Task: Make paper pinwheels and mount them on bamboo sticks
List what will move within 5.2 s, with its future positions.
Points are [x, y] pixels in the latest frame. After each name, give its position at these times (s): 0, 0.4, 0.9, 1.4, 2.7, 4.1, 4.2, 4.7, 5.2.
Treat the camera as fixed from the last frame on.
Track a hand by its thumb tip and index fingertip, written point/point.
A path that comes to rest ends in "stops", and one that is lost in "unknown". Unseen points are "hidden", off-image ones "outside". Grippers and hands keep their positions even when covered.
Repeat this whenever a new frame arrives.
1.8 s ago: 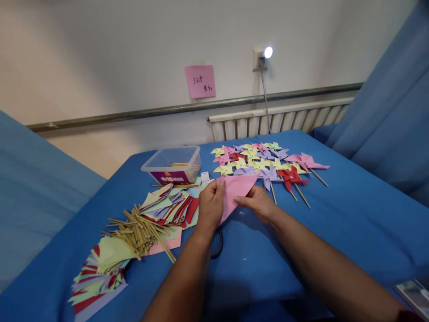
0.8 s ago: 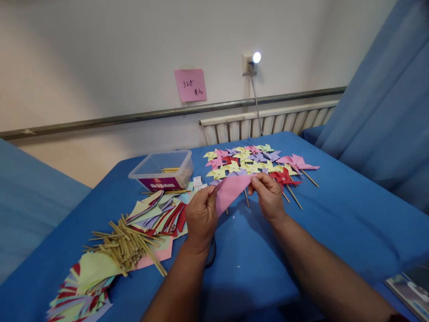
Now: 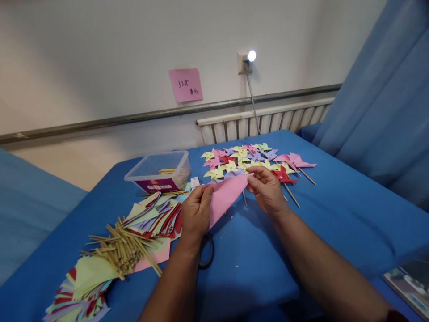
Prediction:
pink square paper sheet: [225, 194] [222, 192] [222, 193] [222, 191] [229, 220] [231, 190] [230, 191] [230, 187] [231, 187]
left hand: [211, 189]/[214, 191] [208, 188]/[212, 187] [208, 189]/[212, 188] [208, 188]/[210, 186] [231, 203]/[231, 208] [202, 189]/[203, 197] [196, 188]/[202, 195] [231, 196]/[230, 205] [192, 185]/[199, 190]
right hand: [249, 179]/[249, 172] [246, 180]/[249, 176] [247, 180]/[251, 175] [260, 167]/[251, 167] [228, 207]/[237, 210] [242, 188]/[254, 198] [242, 188]/[253, 197] [240, 188]/[249, 198] [240, 186]/[248, 194]

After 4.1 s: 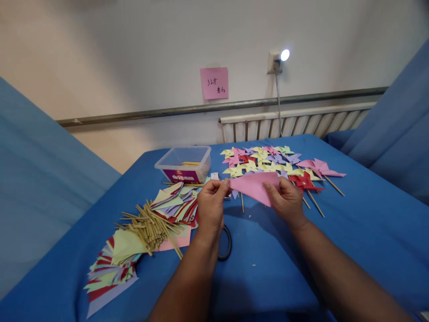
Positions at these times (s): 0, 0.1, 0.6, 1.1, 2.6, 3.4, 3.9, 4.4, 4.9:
pink square paper sheet: [255, 186] [254, 186] [254, 183] [254, 183] [249, 185] [235, 175] [247, 178] [258, 173] [250, 175]
left hand: [228, 181]/[227, 188] [223, 179]/[226, 187] [254, 191]/[251, 200] [218, 176]/[222, 182] [251, 191]/[248, 198] [234, 183]/[234, 188] [246, 188]/[245, 192] [219, 176]/[218, 180] [234, 179]/[239, 185]
right hand: [266, 185]/[277, 197] [266, 185]/[276, 196] [263, 185]/[272, 196] [263, 183]/[270, 192] [259, 183]/[266, 190] [263, 181]/[266, 187] [250, 188]/[249, 194] [259, 182]/[258, 189] [258, 185]/[259, 186]

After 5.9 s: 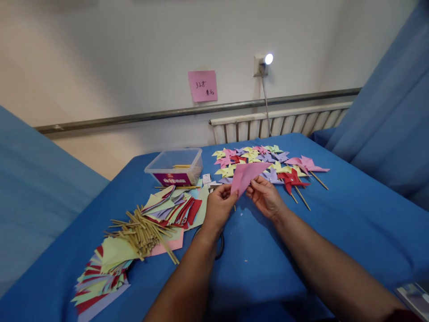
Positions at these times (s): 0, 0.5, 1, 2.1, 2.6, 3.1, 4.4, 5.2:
pink square paper sheet: [246, 174] [244, 180] [240, 180] [242, 185] [243, 183] hidden [242, 184] [243, 187]
left hand: [240, 191]/[239, 189] [232, 191]/[232, 192] [228, 185]/[226, 188] [228, 185]/[227, 189] [234, 189]/[231, 190] [227, 183]/[234, 182] [240, 191]/[234, 189] [242, 190]/[239, 188]

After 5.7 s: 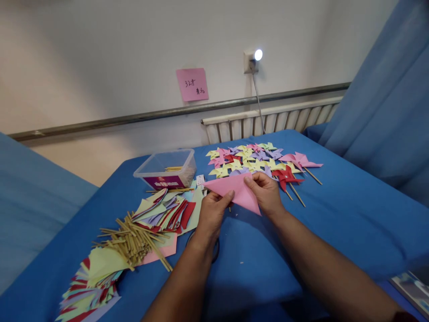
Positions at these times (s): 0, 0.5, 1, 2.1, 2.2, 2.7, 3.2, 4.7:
left hand: [235, 192]/[233, 188] [235, 192]/[233, 187] [234, 192]/[231, 187] [232, 191]/[229, 186] [232, 191]/[229, 186] [233, 192]/[229, 187] [213, 184]/[212, 189] [213, 186]/[209, 186]
right hand: [246, 179]/[250, 185] [245, 180]/[250, 184] [244, 181]/[248, 185] [243, 182]/[245, 188] [243, 182]/[245, 187] [239, 187]/[239, 186] [234, 197]/[232, 189] [239, 197]/[235, 190]

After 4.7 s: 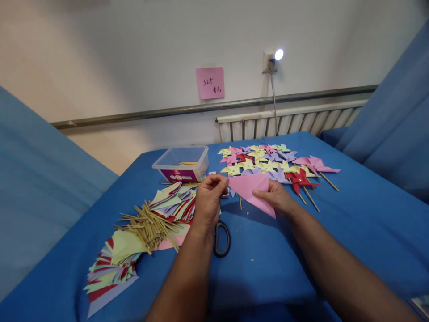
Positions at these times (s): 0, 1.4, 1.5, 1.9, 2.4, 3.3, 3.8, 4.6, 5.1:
pink square paper sheet: [251, 190] [253, 185] [252, 186] [245, 180] [231, 171] [238, 175] [232, 173] stops
left hand: [229, 180]/[224, 180] [232, 179]/[232, 186] [249, 190]/[244, 196] [248, 190]/[245, 195] [238, 182]/[235, 182] [245, 186]/[240, 181] [240, 183]/[235, 181] [242, 184]/[239, 187] [241, 185]/[240, 188]
right hand: [253, 194]/[248, 187] [255, 189]/[250, 183] [255, 189]/[251, 182] [261, 178]/[253, 180] [257, 180]/[258, 180] [247, 184]/[246, 185] [260, 176]/[258, 182] [252, 180]/[248, 187] [260, 178]/[260, 186]

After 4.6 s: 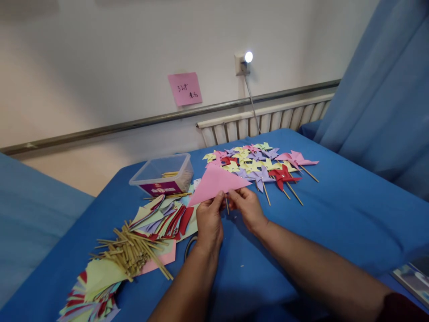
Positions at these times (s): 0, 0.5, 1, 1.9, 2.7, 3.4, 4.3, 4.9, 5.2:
pink square paper sheet: [216, 183] [215, 184] [221, 185] [229, 182] [228, 184] [220, 187] [213, 182] [158, 183] [164, 181]
black-handled scissors: [191, 244] [191, 244] [191, 244] [191, 244] [191, 244] [191, 244] [191, 244] [191, 244] [205, 258]
left hand: [224, 192]/[224, 194] [223, 193]/[225, 196] [226, 193]/[227, 198] [208, 187]/[210, 190] [215, 192]/[208, 186] [201, 186]/[196, 184] [219, 192]/[209, 184] [173, 190]/[165, 186] [177, 189]/[170, 185]
right hand: [234, 186]/[232, 193] [243, 182]/[244, 190] [230, 192]/[231, 199] [234, 189]/[235, 192] [253, 173]/[244, 178] [235, 188]/[241, 194] [234, 187]/[236, 199] [202, 255]/[202, 249] [217, 264]/[213, 248]

